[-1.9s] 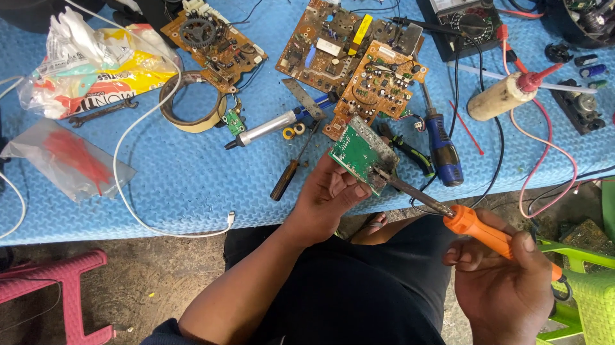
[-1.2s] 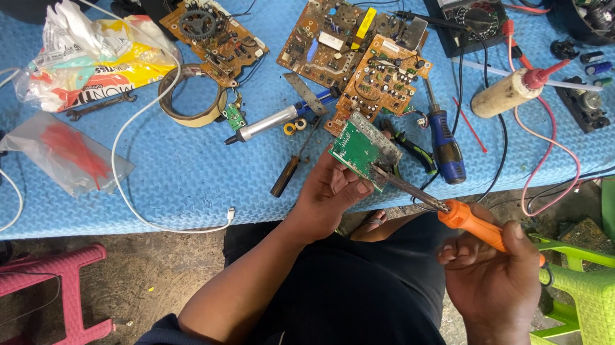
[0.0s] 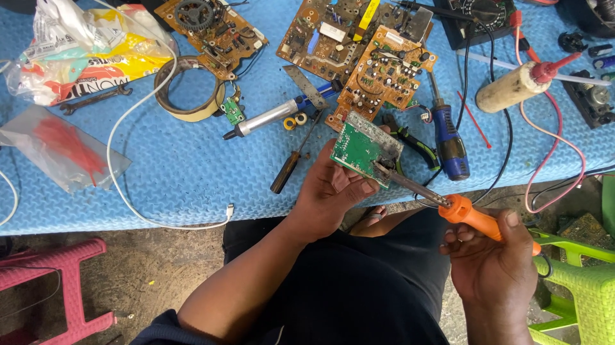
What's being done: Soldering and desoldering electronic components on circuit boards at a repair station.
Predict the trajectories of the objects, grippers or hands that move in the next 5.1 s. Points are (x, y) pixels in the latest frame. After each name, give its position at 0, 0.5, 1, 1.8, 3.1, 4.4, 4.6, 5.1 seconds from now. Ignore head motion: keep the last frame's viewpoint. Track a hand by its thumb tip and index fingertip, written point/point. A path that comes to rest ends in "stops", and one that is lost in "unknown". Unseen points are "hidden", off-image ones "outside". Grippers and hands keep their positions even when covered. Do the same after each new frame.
orange soldering iron: (457, 209) (459, 209) (461, 210) (453, 141) (440, 131) (504, 145) (494, 140) (472, 137)
green circuit board with metal heatsink: (366, 149) (367, 151) (369, 154) (376, 176) (385, 188) (438, 203) (436, 200) (420, 196)
left hand: (372, 184)/(368, 148) (372, 184)/(367, 145) (373, 191)/(364, 145) (387, 211)/(377, 161) (366, 203)/(377, 185) (402, 220)/(415, 199) (413, 233)/(422, 191) (416, 229)/(423, 189)
right hand: (511, 216)/(474, 224) (512, 216)/(473, 221) (511, 216)/(485, 204) (404, 230)/(461, 177) (425, 210)/(452, 167) (449, 238)/(518, 189) (450, 236)/(513, 182) (440, 230)/(494, 171)

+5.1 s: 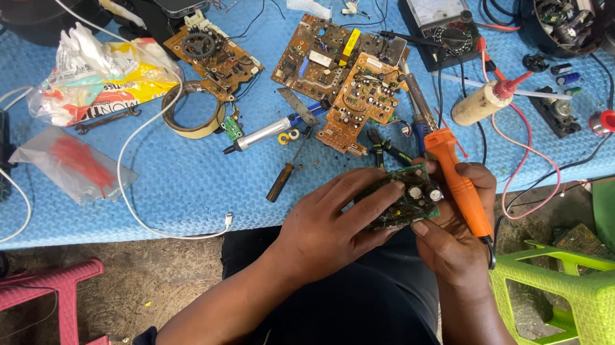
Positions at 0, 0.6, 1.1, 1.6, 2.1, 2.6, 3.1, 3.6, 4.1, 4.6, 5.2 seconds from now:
orange soldering iron: (441, 146) (449, 152) (452, 157) (439, 165) (435, 165) (432, 163) (427, 164) (428, 156) (435, 160) (431, 166) (440, 231)
green circuit board with metal heatsink: (399, 198) (402, 204) (403, 208) (391, 215) (387, 215) (384, 214) (380, 212) (378, 208) (381, 198) (354, 185) (308, 179)
left hand: (395, 227)/(397, 190) (393, 227)/(394, 207) (395, 243)/(393, 204) (394, 228)/(393, 188) (386, 226)/(388, 188) (371, 216)/(388, 185) (372, 216)/(384, 192) (375, 214)/(389, 177) (380, 207)/(378, 167) (355, 197)/(354, 169) (316, 186)/(302, 171)
right hand: (419, 229)/(463, 175) (418, 233)/(468, 188) (417, 236)/(471, 195) (412, 240)/(463, 202) (410, 237)/(459, 202) (410, 236)/(456, 198) (407, 234)/(451, 200) (409, 229)/(447, 190) (399, 222)/(452, 197) (405, 236)/(448, 203) (508, 277)/(470, 255)

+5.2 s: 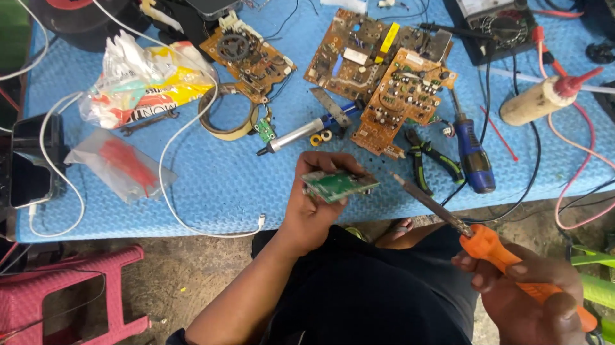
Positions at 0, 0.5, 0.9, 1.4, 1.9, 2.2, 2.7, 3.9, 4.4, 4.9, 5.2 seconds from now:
orange soldering iron: (482, 243) (498, 250) (492, 247) (488, 254) (474, 268) (471, 271) (472, 281) (465, 291) (460, 289) (454, 286) (452, 285)
green circuit board with metal heatsink: (339, 185) (370, 215) (372, 215) (384, 208) (386, 209) (385, 211) (387, 214) stops
left hand: (348, 193)/(333, 176) (389, 230)/(354, 207) (395, 229)/(357, 205) (376, 200)/(376, 191) (377, 202)/(381, 190) (379, 200)/(379, 199) (385, 203)/(384, 200) (386, 206)/(388, 199) (386, 207)/(385, 204) (415, 226)/(386, 204) (415, 225)/(385, 204)
right hand: (564, 302)/(518, 272) (567, 276)/(520, 245) (557, 274)/(521, 240) (548, 300)/(512, 260) (532, 309)/(496, 272) (529, 309)/(495, 273) (512, 322)/(496, 285) (500, 344)/(488, 309) (510, 339)/(493, 301) (505, 334)/(482, 297) (501, 335)/(481, 297)

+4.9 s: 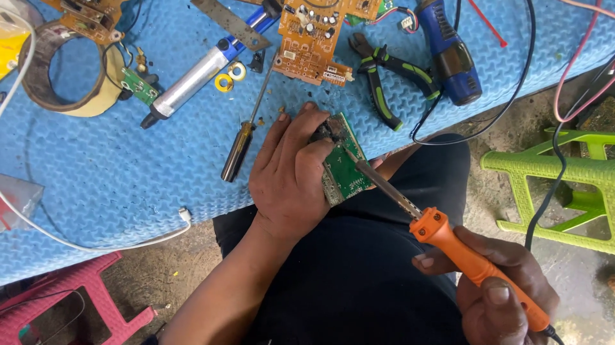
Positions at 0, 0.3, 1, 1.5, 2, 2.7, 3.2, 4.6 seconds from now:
left hand: (374, 166)/(328, 148) (374, 164)/(327, 148) (362, 157)/(327, 147) (351, 152)/(328, 146) (351, 151)/(327, 148) (360, 155)/(328, 148) (353, 153)/(327, 146) (342, 145)/(325, 146)
right hand: (499, 277)/(466, 232) (494, 280)/(464, 234) (489, 287)/(455, 241) (484, 283)/(454, 239) (484, 280)/(454, 235) (489, 279)/(459, 233) (490, 276)/(459, 232) (494, 273)/(465, 229)

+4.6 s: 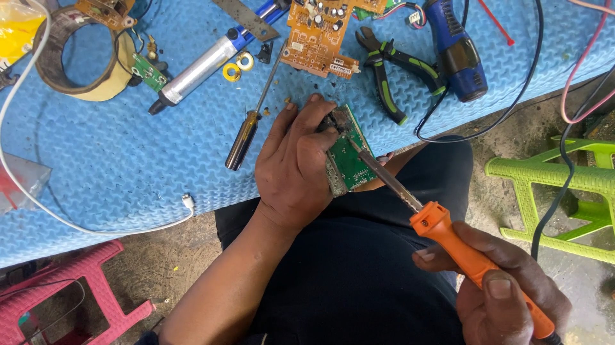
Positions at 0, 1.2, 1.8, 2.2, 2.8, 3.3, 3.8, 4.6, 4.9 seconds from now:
orange soldering iron: (432, 222) hidden outside outside outside outside stops
green circuit board with metal heatsink: (347, 151) (330, 152) (333, 156) (335, 155) (336, 154) (337, 159) (280, 57) (234, 37) (256, 76)
small green capacitor: hidden hidden hidden hidden hidden hidden hidden (346, 80) (371, 97)
left hand: (346, 140)/(328, 140) (337, 165)/(323, 124) (337, 166)/(324, 139) (329, 160)/(325, 137) (328, 150)/(322, 141) (353, 167)/(324, 140) (306, 80)/(307, 57) (268, 65)/(251, 15) (276, 102)/(260, 90)
right hand: (494, 270)/(465, 227) outside outside outside outside outside (382, 111)/(382, 61) (381, 95)/(338, 27) (384, 111)/(355, 39)

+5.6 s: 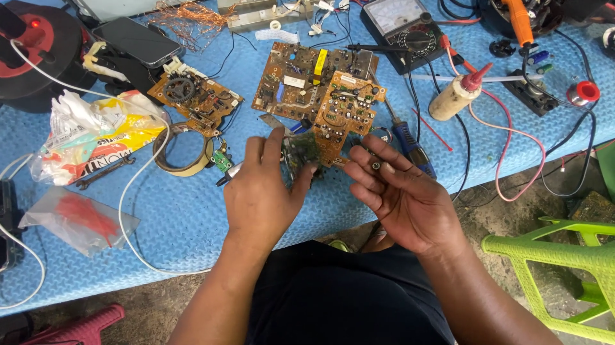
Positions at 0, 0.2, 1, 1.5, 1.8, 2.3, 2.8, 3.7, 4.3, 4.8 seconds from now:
small green capacitor: (376, 166) (373, 169) (369, 188) (369, 190) (368, 192) (366, 193) (369, 189) (368, 181) (361, 189) (362, 190)
left hand: (310, 164)/(281, 129) (331, 166)/(318, 138) (358, 195)/(355, 186) (357, 194)/(357, 191) (356, 192)/(359, 189) (357, 195)/(365, 186) (359, 190)/(364, 182) (360, 184)/(358, 175) (353, 192)/(350, 185) (354, 198)/(351, 189)
right hand: (385, 170)/(366, 142) (383, 173)/(365, 142) (379, 190)/(365, 151) (376, 194)/(363, 153) (373, 197)/(365, 157) (371, 198)/(363, 158) (376, 194)/(369, 153) (378, 190)/(374, 149) (369, 195)/(358, 181) (368, 197)/(364, 185)

